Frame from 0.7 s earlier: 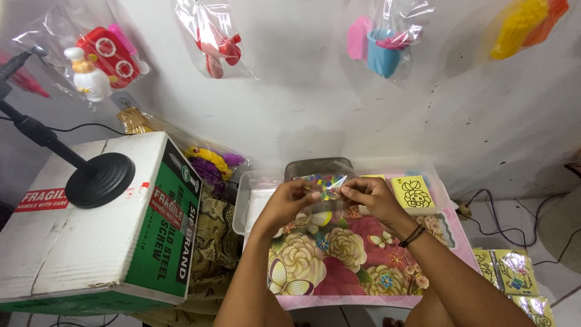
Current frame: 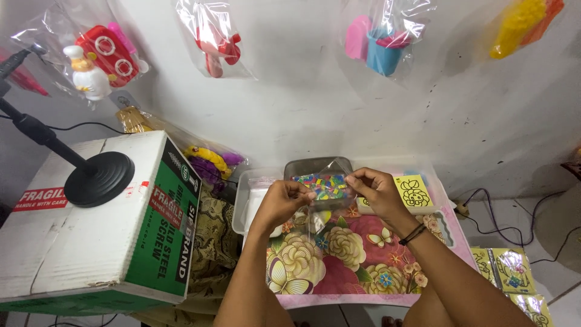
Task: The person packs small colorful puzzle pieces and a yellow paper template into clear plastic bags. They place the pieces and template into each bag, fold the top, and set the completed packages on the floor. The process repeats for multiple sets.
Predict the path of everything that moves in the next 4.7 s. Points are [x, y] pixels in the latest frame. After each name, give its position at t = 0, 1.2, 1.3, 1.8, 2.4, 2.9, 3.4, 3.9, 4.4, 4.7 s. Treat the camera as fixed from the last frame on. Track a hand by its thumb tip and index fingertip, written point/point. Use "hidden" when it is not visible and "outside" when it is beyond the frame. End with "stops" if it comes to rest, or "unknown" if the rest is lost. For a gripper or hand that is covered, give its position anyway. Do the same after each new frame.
clear plastic bag: [328, 195] [325, 190] [327, 188] [327, 187] [327, 188] [327, 190] [326, 192] [323, 209] [321, 211] [323, 216]
yellow card with car drawing: [370, 193] [370, 193] [370, 193] [377, 184] [376, 166] [371, 180] [369, 181] [357, 201] [354, 204] [345, 209]
right hand: [349, 178]/[345, 181] [381, 192]/[380, 180] [378, 194]/[379, 181] [375, 192]/[381, 172] [394, 167]/[386, 155] [385, 168]/[379, 159] [382, 172]/[374, 161] [367, 189]/[357, 181] [363, 192]/[354, 183] [354, 197]/[348, 177]

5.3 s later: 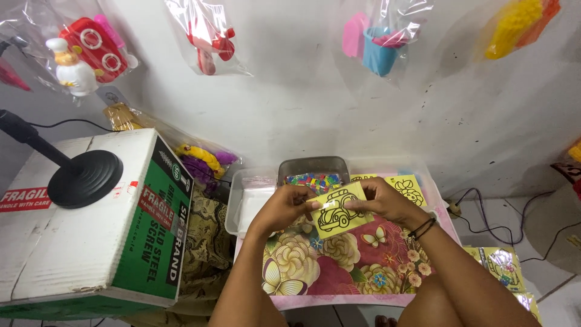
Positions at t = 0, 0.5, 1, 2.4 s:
clear plastic bag: [334, 209] [362, 200] [372, 197] [324, 203]
yellow card with car drawing: [340, 210] [338, 203] [331, 199] [288, 166]
left hand: [316, 207]/[318, 206] [319, 204]/[319, 186] [315, 194]/[315, 177] [276, 171]/[275, 165]
right hand: [348, 206]/[354, 208] [344, 201]/[353, 199] [345, 195]/[350, 196] [332, 208]/[327, 194]

